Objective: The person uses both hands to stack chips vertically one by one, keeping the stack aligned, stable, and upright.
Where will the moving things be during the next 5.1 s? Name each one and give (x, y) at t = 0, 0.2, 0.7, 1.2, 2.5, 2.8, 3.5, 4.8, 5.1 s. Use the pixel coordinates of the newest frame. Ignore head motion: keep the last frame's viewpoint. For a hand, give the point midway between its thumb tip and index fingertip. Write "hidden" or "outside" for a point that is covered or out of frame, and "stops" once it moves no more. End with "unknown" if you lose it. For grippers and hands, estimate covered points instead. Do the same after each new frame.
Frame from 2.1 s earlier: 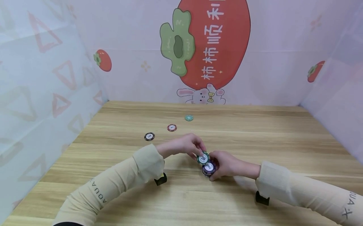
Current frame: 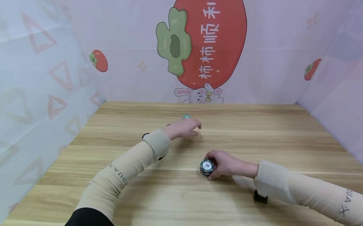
light teal poker chip: (187, 117) (187, 117) (187, 117) hidden (189, 129) (190, 132) (195, 141) (203, 159) (205, 162)
left hand: (197, 132) (194, 125) (188, 118) (183, 125) (187, 130) (189, 131) (195, 140) (200, 157) (201, 160)

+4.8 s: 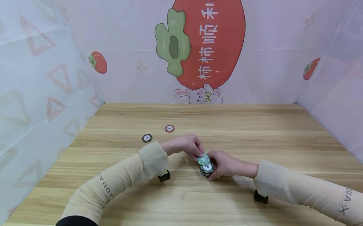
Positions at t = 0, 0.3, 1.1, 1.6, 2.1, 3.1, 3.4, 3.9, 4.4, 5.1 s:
light teal poker chip: (203, 159) (205, 163) (207, 166) stops
black 100 poker chip: (147, 138) (147, 138) (147, 138) (147, 138) (147, 138) (150, 138) (154, 135) (165, 142) (182, 148) (194, 156)
left hand: (200, 158) (201, 160) (200, 158) (181, 145) (159, 137) (144, 138) (148, 137) (163, 143) (181, 147) (192, 155)

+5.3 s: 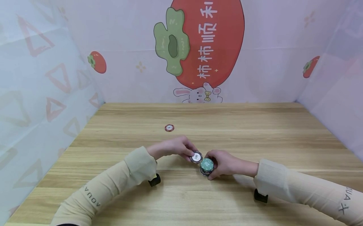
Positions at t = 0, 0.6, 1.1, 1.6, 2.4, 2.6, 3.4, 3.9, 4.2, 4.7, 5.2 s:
black 100 poker chip: (196, 157) (201, 161) (205, 162) stops
left hand: (193, 156) (199, 161) (202, 163) (204, 164) (198, 153) (193, 149) (177, 128) (168, 129) stops

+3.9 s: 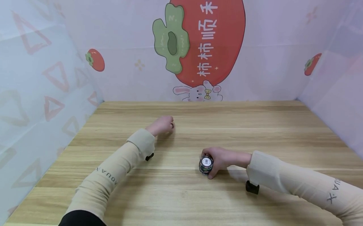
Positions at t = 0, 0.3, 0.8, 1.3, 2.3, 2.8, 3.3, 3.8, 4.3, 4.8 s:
red 5 poker chip: (172, 126) (172, 126) (172, 127) (172, 128) (182, 131) (194, 142) (199, 151) (203, 157) (206, 160) (207, 161)
left hand: (168, 128) (168, 128) (168, 128) (169, 130) (181, 131) (192, 141) (197, 148) (199, 155) (202, 157) (202, 158)

